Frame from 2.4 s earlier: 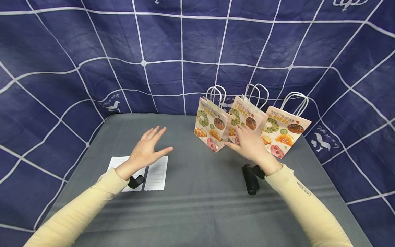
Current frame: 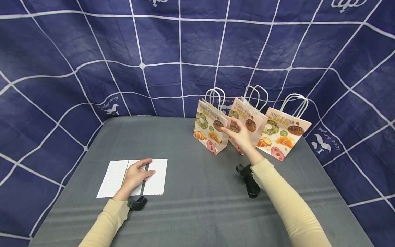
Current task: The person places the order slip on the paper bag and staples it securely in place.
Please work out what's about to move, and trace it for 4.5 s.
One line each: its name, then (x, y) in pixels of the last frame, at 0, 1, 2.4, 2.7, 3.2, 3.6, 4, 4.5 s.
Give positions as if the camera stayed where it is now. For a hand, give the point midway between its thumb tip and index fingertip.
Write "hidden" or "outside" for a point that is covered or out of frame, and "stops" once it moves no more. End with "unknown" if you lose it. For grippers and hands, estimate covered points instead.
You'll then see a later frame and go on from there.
paper bag with pastry print: (211, 127) (211, 127) (212, 129) (212, 130) (213, 135) (212, 139) (209, 145) (208, 151)
white order slip: (156, 176) (156, 176) (159, 177) (161, 176) (174, 166) (188, 161) (195, 156) (200, 157)
left hand: (148, 167) (148, 166) (154, 161) (158, 160) (169, 155) (176, 153) (182, 150) (188, 151)
right hand: (224, 123) (226, 123) (228, 123) (228, 123) (230, 126) (229, 130) (227, 136) (225, 142)

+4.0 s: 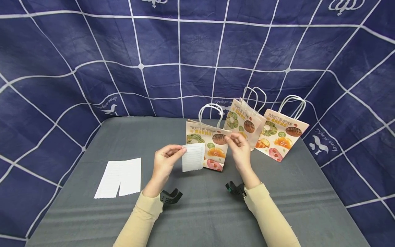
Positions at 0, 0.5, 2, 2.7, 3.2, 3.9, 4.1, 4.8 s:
paper bag with pastry print: (207, 145) (206, 151) (204, 163) (203, 162) (205, 164) (204, 166) stops
white order slip: (193, 157) (199, 158) (204, 161) stops
left hand: (181, 150) (186, 151) (193, 155) (194, 155) (192, 154) (191, 153) (193, 156) (194, 157)
right hand: (225, 137) (224, 143) (224, 152) (218, 149) (217, 153) stops

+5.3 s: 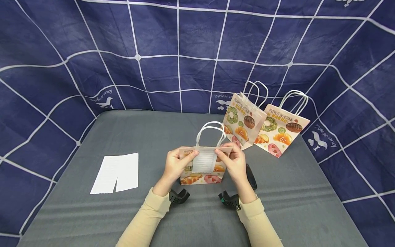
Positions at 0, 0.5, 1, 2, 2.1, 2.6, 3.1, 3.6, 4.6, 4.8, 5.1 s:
black stapler: (251, 177) (251, 177) (251, 177) (248, 179) (248, 178) (248, 177) (247, 176) (244, 170) (222, 148) (219, 142) (216, 138)
right hand: (217, 151) (223, 150) (241, 155) (243, 166) (243, 167) (244, 169) (245, 166) (240, 154) (216, 133) (214, 127) (212, 122)

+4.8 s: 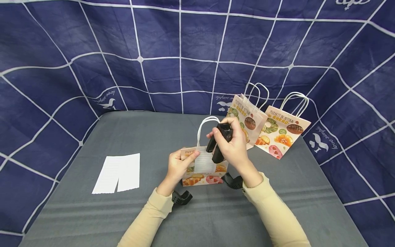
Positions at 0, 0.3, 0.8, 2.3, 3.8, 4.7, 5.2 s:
black stapler: (220, 142) (217, 137) (213, 138) (212, 137) stops
left hand: (195, 153) (196, 153) (195, 153) (196, 154) (204, 151) stops
right hand: (215, 128) (212, 123) (209, 125) (206, 122) (226, 132) (210, 150) (209, 149)

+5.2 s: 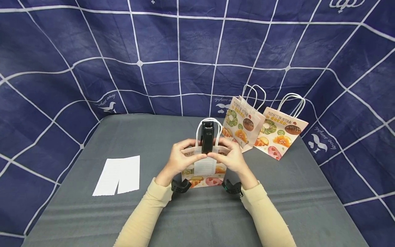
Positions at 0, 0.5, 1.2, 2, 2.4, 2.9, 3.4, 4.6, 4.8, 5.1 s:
paper bag with pastry print: (204, 167) (203, 167) (203, 168) (203, 168) (204, 168) (200, 162) (190, 144) (160, 121) (158, 120) (154, 119)
white order slip: (206, 163) (204, 163) (204, 162) (204, 162) (205, 161) (201, 157) (191, 137) (161, 114) (159, 113) (155, 112)
black stapler: (207, 138) (207, 139) (208, 128) (211, 125) (222, 120) (237, 124) (243, 138) (243, 167) (243, 171) (242, 178)
left hand: (201, 151) (200, 153) (200, 142) (195, 143) (181, 158) (177, 148) (166, 132) (136, 107) (135, 106) (132, 105)
right hand: (207, 149) (207, 150) (209, 138) (211, 132) (220, 128) (235, 132) (250, 142) (247, 172) (246, 175) (244, 183)

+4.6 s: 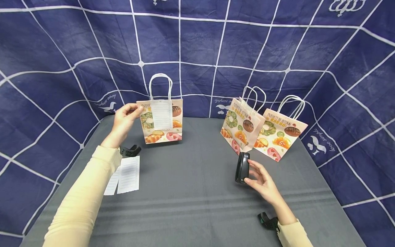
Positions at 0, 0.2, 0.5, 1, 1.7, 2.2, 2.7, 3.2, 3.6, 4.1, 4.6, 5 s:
paper bag with pastry print: (161, 121) (159, 121) (155, 119) (152, 118) stops
white order slip: (162, 115) (160, 114) (156, 112) (152, 112) stops
black stapler: (243, 167) (242, 172) (242, 179) (241, 183) stops
left hand: (137, 107) (136, 106) (133, 105) (129, 105) (127, 103) (123, 111) (120, 123) (118, 137) (117, 150) (119, 164) (123, 169) (123, 170)
right hand: (246, 173) (246, 176) (243, 183) (243, 187) (243, 184) (245, 183) (250, 172) (257, 152) (259, 137) (260, 129) (259, 127) (257, 127)

